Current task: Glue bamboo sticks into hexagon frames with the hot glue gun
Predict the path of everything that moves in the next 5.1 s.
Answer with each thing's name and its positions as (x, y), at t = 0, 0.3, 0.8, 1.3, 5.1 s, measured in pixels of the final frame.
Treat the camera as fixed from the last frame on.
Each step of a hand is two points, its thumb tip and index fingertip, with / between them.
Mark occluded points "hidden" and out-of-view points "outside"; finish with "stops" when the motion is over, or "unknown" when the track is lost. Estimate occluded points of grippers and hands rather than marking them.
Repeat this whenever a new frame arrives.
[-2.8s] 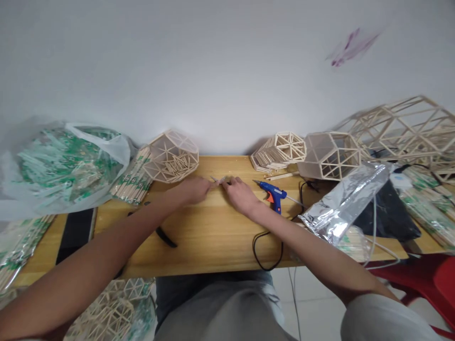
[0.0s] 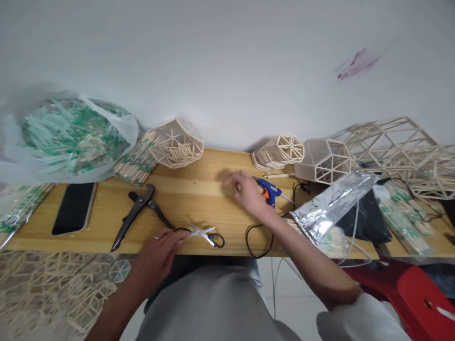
small black-handled scissors: (201, 233) (200, 236) (211, 219) (217, 214) (208, 175)
left hand: (178, 241)/(189, 235) (179, 244)/(189, 237) (188, 235)/(205, 224) (195, 225)/(215, 215) (195, 181)/(207, 178)
right hand: (232, 190)/(220, 185) (228, 188)/(219, 185) (225, 241)/(219, 230) (232, 229)/(219, 214) (220, 182)/(209, 177)

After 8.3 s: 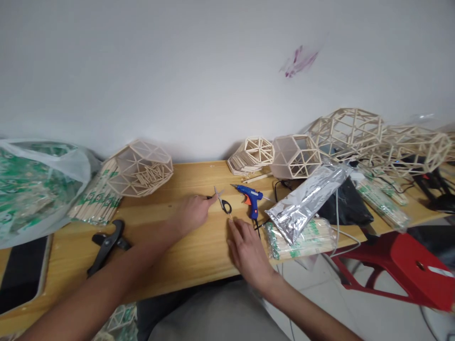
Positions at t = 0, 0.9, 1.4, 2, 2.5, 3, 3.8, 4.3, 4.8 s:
small black-handled scissors: (218, 196) (200, 180) (189, 249) (191, 250) (192, 240) (191, 240) stops
left hand: (202, 205)/(216, 193) (187, 192)/(196, 178) (161, 264)/(178, 240) (179, 261)/(183, 238) (181, 255)/(179, 239) (57, 262)/(30, 255) (184, 248)/(182, 235) stops
right hand: (233, 237)/(228, 218) (229, 244)/(226, 225) (230, 247)/(228, 224) (229, 231)/(221, 223) (192, 186)/(191, 188) (203, 187)/(197, 188) (202, 181)/(200, 183) (200, 180)/(202, 182) (184, 182)/(185, 183)

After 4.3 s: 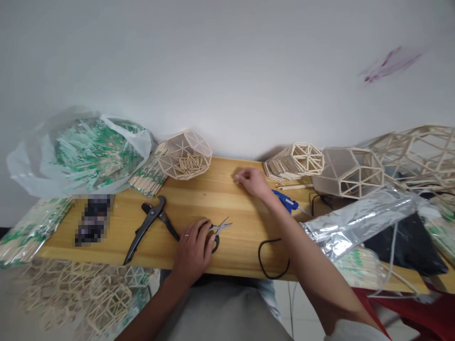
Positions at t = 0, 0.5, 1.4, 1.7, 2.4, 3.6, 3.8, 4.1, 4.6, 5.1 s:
small black-handled scissors: (218, 229) (218, 229) (221, 228) (219, 229) (216, 218) (237, 218) (235, 218) (232, 220) (226, 216) (228, 217)
left hand: (211, 235)/(212, 224) (212, 236)/(212, 224) (213, 234)/(216, 231) (219, 244)/(220, 225) (209, 221)/(212, 216) (203, 204)/(202, 198) (216, 206)/(219, 200) (233, 227)/(228, 231) (229, 220)/(217, 227) (229, 224)/(227, 224)
right hand: (234, 176)/(236, 178) (221, 174)/(221, 175) (282, 223)/(278, 218) (252, 230)/(251, 215) (220, 236)/(218, 227) (242, 236)/(239, 234) (241, 238)/(237, 235) (237, 240)/(235, 233) (234, 239)/(231, 247) (242, 225)/(237, 218)

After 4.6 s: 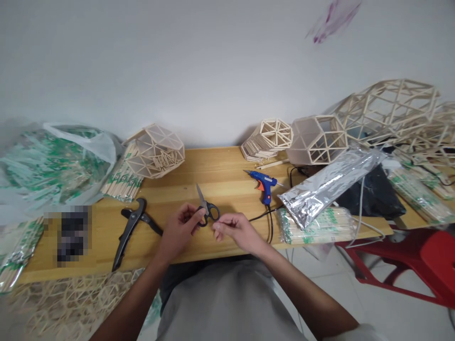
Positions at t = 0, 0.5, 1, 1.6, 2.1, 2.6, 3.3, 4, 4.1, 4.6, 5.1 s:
small black-handled scissors: (205, 206) (206, 206) (211, 212) (211, 214) (211, 215) (211, 215) (215, 222) (186, 214) (187, 213) (190, 212) (188, 206)
blue hot glue gun: (265, 182) (265, 182) (265, 182) (265, 182) (265, 182) (265, 182) (265, 182) (264, 180) (264, 180) (260, 182) (236, 185)
left hand: (206, 209)/(198, 218) (207, 212)/(208, 213) (212, 215)/(210, 224) (210, 221)/(211, 227) (211, 227)/(213, 231) (210, 226)/(212, 229) (213, 224)/(212, 238) (192, 218)/(188, 226) (192, 217)/(186, 224) (195, 217)/(189, 218) (192, 211)/(188, 205)
right hand: (212, 225)/(214, 233) (219, 210)/(215, 205) (214, 221)/(212, 226) (217, 220)/(215, 223) (218, 221)/(215, 224) (217, 222)/(214, 224) (211, 225)/(216, 235) (257, 200)/(251, 198) (256, 202)/(250, 197) (257, 215)/(243, 212) (243, 217)/(233, 219)

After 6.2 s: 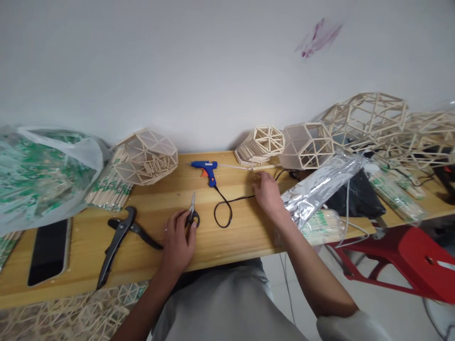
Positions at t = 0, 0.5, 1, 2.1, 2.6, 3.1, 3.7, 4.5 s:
right hand: (255, 185)/(253, 174) (254, 181)/(250, 180) (232, 163)/(224, 160) (253, 185)/(247, 179) (250, 184)/(247, 174) (245, 180)/(243, 178) (229, 170)/(225, 173) (228, 163)/(219, 159)

